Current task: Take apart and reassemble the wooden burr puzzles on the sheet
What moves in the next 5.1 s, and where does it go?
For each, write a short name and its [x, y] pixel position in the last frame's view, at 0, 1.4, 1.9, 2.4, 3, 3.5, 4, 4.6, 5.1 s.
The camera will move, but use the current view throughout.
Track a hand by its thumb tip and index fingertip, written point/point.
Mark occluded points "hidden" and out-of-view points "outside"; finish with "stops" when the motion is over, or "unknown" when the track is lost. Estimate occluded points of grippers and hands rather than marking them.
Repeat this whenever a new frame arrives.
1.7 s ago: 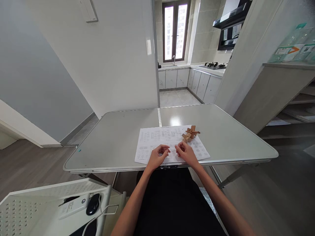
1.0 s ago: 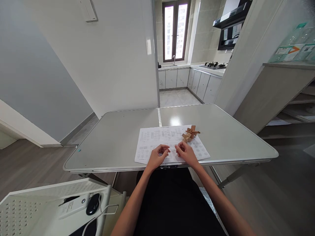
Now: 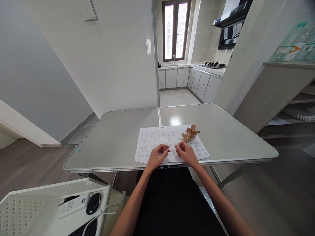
notched flat wooden puzzle slat: [193, 132] [193, 132] [193, 132] [193, 132] [193, 130] [173, 143] [167, 152] stops
slotted flat wooden puzzle slat: [192, 130] [192, 130] [192, 130] [192, 130] [193, 129] [172, 145] [170, 154] stops
flat wooden puzzle slat with cutout: [193, 132] [193, 132] [193, 132] [193, 132] [193, 132] [172, 143] [168, 152] stops
left hand: [169, 150]/[170, 148] [169, 150]/[170, 148] [169, 150]/[170, 148] [169, 150]/[171, 149] [169, 151]/[171, 149] [174, 156]/[167, 141] [177, 164]/[172, 143] [177, 164]/[173, 145] [176, 162]/[171, 144]
right hand: [175, 145]/[179, 149] [175, 145]/[179, 150] [175, 145]/[179, 150] [187, 137]/[188, 144] [194, 130]/[196, 134] [177, 143]/[181, 155] [174, 147]/[178, 161] [173, 146]/[177, 158] [173, 148]/[180, 159]

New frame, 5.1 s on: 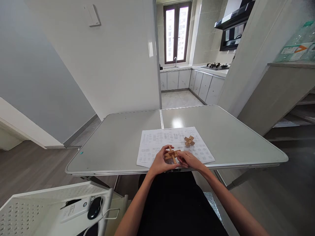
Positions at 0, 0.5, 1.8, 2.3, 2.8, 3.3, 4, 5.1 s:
left hand: [179, 166]/[174, 147] [175, 162]/[171, 143] [175, 159]/[168, 142] [176, 159]/[168, 143] [176, 159]/[168, 143] [176, 159]/[169, 143] [176, 160]/[170, 144] [178, 163]/[171, 143]
right hand: [176, 151]/[183, 163] [176, 150]/[176, 153] stops

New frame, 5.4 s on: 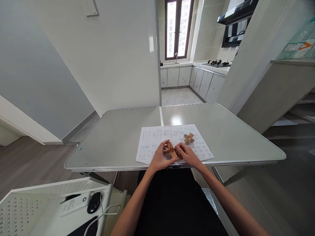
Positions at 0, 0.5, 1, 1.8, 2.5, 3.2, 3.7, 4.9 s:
notched flat wooden puzzle slat: [172, 150] [172, 151] [171, 149] [157, 141] [145, 139] stops
slotted flat wooden puzzle slat: [172, 150] [172, 151] [172, 150] [170, 151] [169, 150] [168, 150] [170, 150] [142, 144]
flat wooden puzzle slat with cutout: [172, 150] [172, 151] [172, 151] [169, 151] [168, 150] [169, 149] [172, 149] [155, 137]
left hand: [178, 160]/[171, 141] [178, 160]/[171, 141] [177, 159]/[169, 140] [162, 143]/[154, 136] [151, 142]/[143, 134] [172, 162]/[170, 139] [171, 159]/[172, 142] [147, 147]/[139, 138]
right hand: [176, 146]/[176, 150] [177, 145]/[180, 151] [176, 145]/[179, 152] [176, 146]/[179, 153] [174, 146]/[177, 153] [174, 146]/[175, 152] [174, 147]/[176, 152] [160, 136]/[160, 140]

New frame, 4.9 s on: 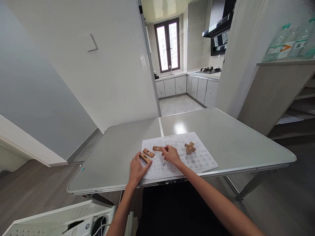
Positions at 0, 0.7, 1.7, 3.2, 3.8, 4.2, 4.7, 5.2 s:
chunky wooden burr puzzle: [190, 148] [190, 148] [190, 148] [190, 148] [190, 148] [190, 148] [187, 147] [173, 155]
left hand: [150, 161]/[142, 151] [146, 158]/[139, 151] [143, 158]/[142, 157] stops
right hand: [162, 148]/[163, 152] [170, 155]/[169, 159] [172, 156]/[171, 160] [172, 157]/[172, 157] [178, 153]/[187, 139] [178, 152]/[189, 139] [179, 152]/[181, 143] [172, 157]/[172, 157]

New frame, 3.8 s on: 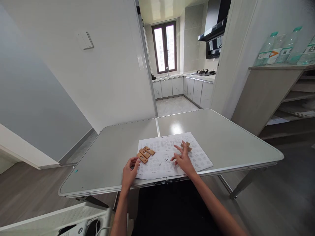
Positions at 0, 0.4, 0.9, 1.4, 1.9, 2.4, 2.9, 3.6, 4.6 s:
chunky wooden burr puzzle: [186, 147] [186, 147] [183, 147] [169, 155] [164, 159] stops
left hand: [140, 160]/[139, 159] [139, 160]/[139, 159] [140, 160]/[139, 159] [140, 160]/[139, 158] [153, 160]/[154, 158] [164, 156]/[165, 154] [167, 162]/[163, 154] [167, 162]/[164, 155] [169, 165]/[164, 154]
right hand: [174, 153]/[183, 140] [174, 153]/[185, 140] [175, 153]/[177, 144] [168, 158]/[168, 158] [166, 162]/[167, 165] [166, 164]/[167, 165] [167, 158]/[166, 160] stops

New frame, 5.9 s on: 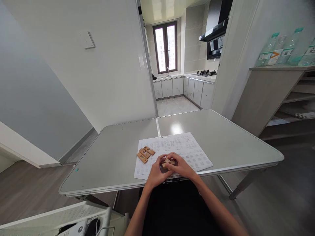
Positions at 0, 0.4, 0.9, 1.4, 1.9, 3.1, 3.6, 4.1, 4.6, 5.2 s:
right hand: [166, 163]/[167, 163] [166, 163]/[167, 162] [167, 163]/[170, 162] [167, 161]/[166, 162] [169, 161]/[166, 162] [170, 162]/[166, 163] [168, 164]/[168, 162] [170, 163]/[165, 163] [170, 164]/[166, 162] [170, 162]/[168, 155]

